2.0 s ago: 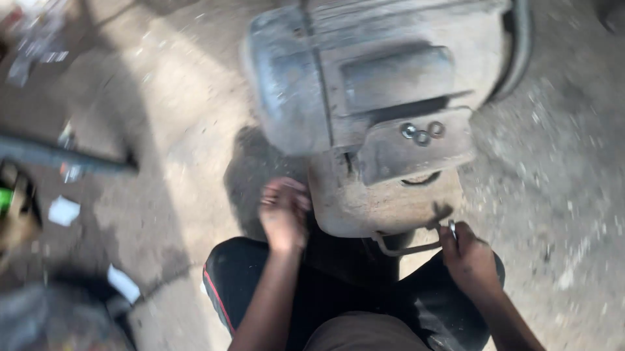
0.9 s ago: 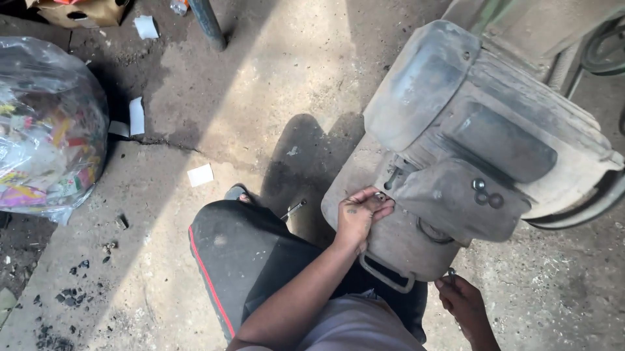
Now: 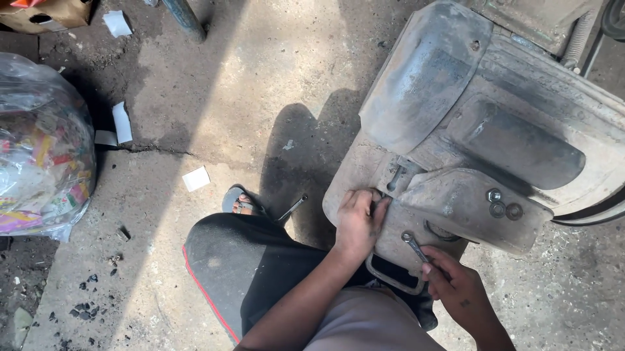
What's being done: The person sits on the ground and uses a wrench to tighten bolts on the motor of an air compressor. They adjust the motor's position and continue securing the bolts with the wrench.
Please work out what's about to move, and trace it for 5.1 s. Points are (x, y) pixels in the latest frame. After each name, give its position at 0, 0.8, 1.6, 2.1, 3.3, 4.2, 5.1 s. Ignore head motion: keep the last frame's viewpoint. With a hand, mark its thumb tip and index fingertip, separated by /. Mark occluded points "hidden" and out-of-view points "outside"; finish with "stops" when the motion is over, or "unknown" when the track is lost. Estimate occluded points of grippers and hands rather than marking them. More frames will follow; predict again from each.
metal combination wrench: (421, 254) (423, 251) (423, 246) (426, 240) (447, 237) (449, 236) (459, 249)
small metal bolt: (378, 198) (374, 190) (371, 188) (326, 150) (355, 122) (406, 165) (405, 164)
left hand: (388, 199)/(377, 202) (373, 197)/(370, 199) (372, 192)/(362, 202) (329, 150)/(327, 159) (351, 129)/(352, 117) (417, 169)/(399, 165) (399, 169)/(397, 168)
right hand: (426, 267)/(422, 250) (427, 264)/(426, 253) (431, 259)/(429, 251) (431, 255)/(433, 246) (444, 251)/(447, 245) (444, 248)/(445, 245) (452, 252)/(456, 253)

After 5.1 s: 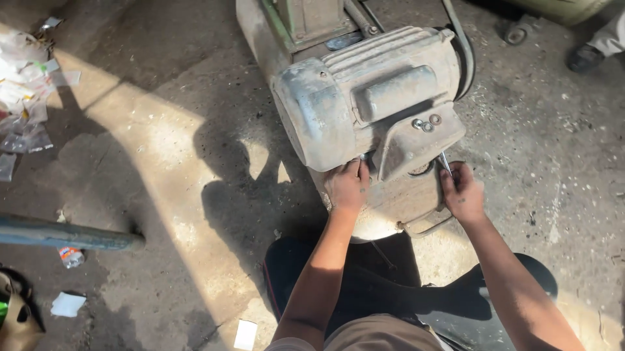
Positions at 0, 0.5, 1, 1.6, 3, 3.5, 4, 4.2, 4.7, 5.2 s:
metal combination wrench: (445, 164) (445, 168) (444, 162) (445, 161) (368, 199) (364, 203) (370, 203) (379, 204) (393, 213) (377, 220)
left hand: (363, 164)/(361, 165) (362, 159)/(358, 163) (362, 165)/(351, 152) (361, 163)/(352, 161) (347, 171)/(344, 158) (350, 173)/(345, 161) (355, 164)/(351, 159) (355, 173)/(352, 162) (384, 214)/(385, 203) (358, 195)/(355, 197)
right hand: (445, 169)/(447, 168) (442, 173)/(442, 166) (442, 171)/(440, 166) (442, 168)/(441, 163) (370, 199)/(365, 191) (367, 196)/(361, 193) (377, 202)/(368, 202) (383, 202)/(374, 203) (407, 210)/(395, 204) (393, 239)/(384, 248)

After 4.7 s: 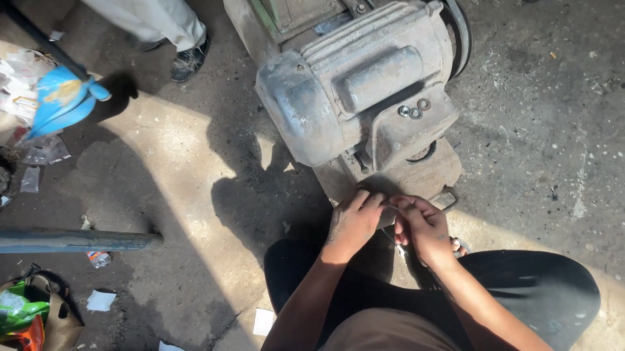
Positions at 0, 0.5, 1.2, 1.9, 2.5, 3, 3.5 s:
metal combination wrench: (392, 206) (377, 214) (368, 204) (369, 204) (381, 206) (404, 221) (499, 167)
small metal bolt: hidden hidden hidden hidden hidden (358, 162) (278, 155)
left hand: (385, 206)/(385, 195) (355, 189)/(354, 190) (341, 174)/(340, 157) (355, 157)/(352, 153) (361, 159)/(357, 155) (353, 171)/(351, 165) (279, 156)/(277, 152)
right hand: (405, 203)/(394, 197) (394, 233)/(385, 242) (370, 195)/(361, 191) (375, 203)/(365, 204) (391, 215)/(382, 220) (429, 237)/(421, 243) (510, 193)/(503, 189)

